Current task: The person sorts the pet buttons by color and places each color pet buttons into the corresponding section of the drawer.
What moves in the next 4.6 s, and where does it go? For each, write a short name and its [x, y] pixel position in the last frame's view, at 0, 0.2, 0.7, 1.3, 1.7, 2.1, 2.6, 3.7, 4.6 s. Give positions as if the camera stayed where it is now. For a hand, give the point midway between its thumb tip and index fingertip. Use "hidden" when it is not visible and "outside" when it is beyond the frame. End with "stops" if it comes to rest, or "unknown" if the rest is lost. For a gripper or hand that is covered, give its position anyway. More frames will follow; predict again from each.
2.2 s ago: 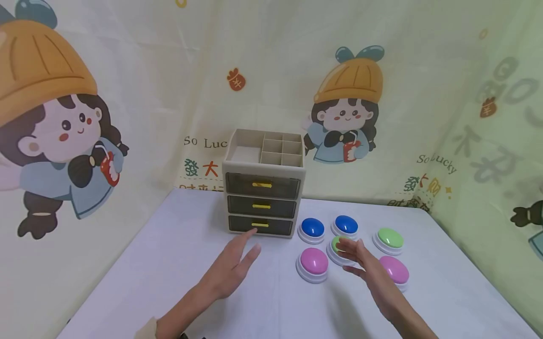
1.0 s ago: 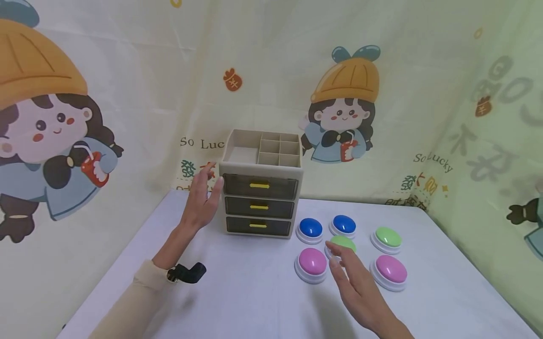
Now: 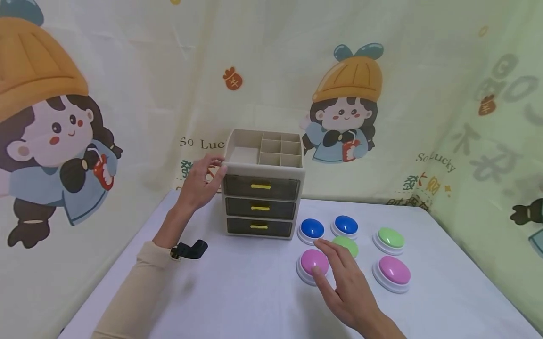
right hand: [312, 259] [311, 260] [304, 260] [298, 260] [289, 253] [278, 232] [271, 218] [262, 192] [262, 190]

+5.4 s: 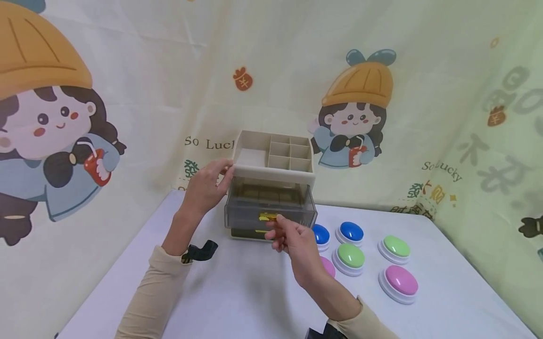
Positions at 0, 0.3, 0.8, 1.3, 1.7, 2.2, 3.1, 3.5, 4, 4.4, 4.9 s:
right hand: [271, 222] [270, 230] [268, 241] [265, 266] [270, 275] [295, 279] [311, 268] [323, 262] [341, 254] [346, 250] [358, 245]

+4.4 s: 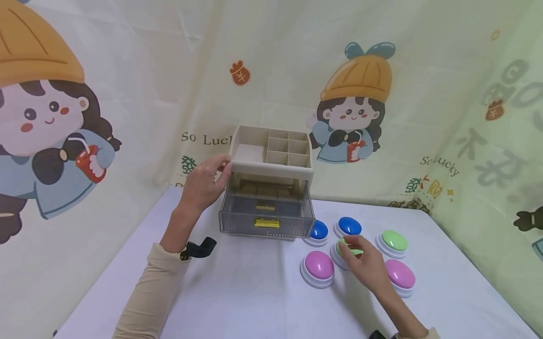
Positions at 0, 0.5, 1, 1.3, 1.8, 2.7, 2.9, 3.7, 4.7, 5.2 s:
green pet button with white base: [347, 252] [347, 252] [347, 252] [348, 253] [348, 253] [345, 247] [345, 244] [346, 236] [335, 212] [336, 207]
right hand: [343, 244] [355, 239] [352, 246] [349, 251] [349, 250] [349, 246] [348, 244] [349, 234] [341, 208] [340, 201]

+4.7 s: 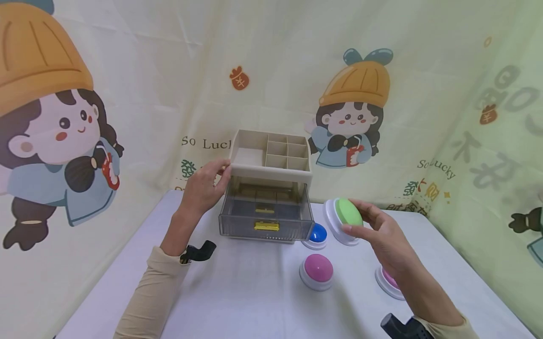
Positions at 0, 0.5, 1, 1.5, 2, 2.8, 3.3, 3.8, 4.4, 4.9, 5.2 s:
green pet button with white base: [345, 218] [345, 212] [332, 206] [323, 205] [309, 202] [286, 199] [273, 194] [263, 195] [252, 203] [250, 213] [250, 213]
right hand: [347, 213] [346, 207] [334, 202] [326, 201] [310, 197] [286, 193] [272, 189] [261, 190] [249, 202] [246, 202] [248, 196]

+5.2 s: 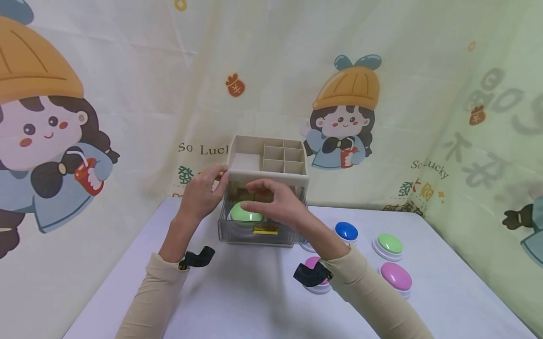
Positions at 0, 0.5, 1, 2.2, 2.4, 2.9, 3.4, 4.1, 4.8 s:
right hand: [244, 197] [262, 178] [274, 181] [303, 188] [312, 187] [320, 186] [326, 185] [343, 188] [360, 197]

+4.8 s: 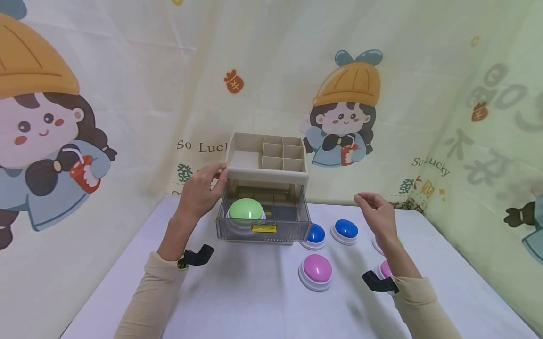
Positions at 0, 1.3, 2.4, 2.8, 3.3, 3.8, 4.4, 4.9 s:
green pet button with white base: [378, 244] [378, 244] [378, 244] [378, 244] [378, 244] [378, 244] [388, 241] [390, 240]
right hand: [361, 195] [381, 212] [394, 221] [400, 225] [397, 232] [395, 239] stops

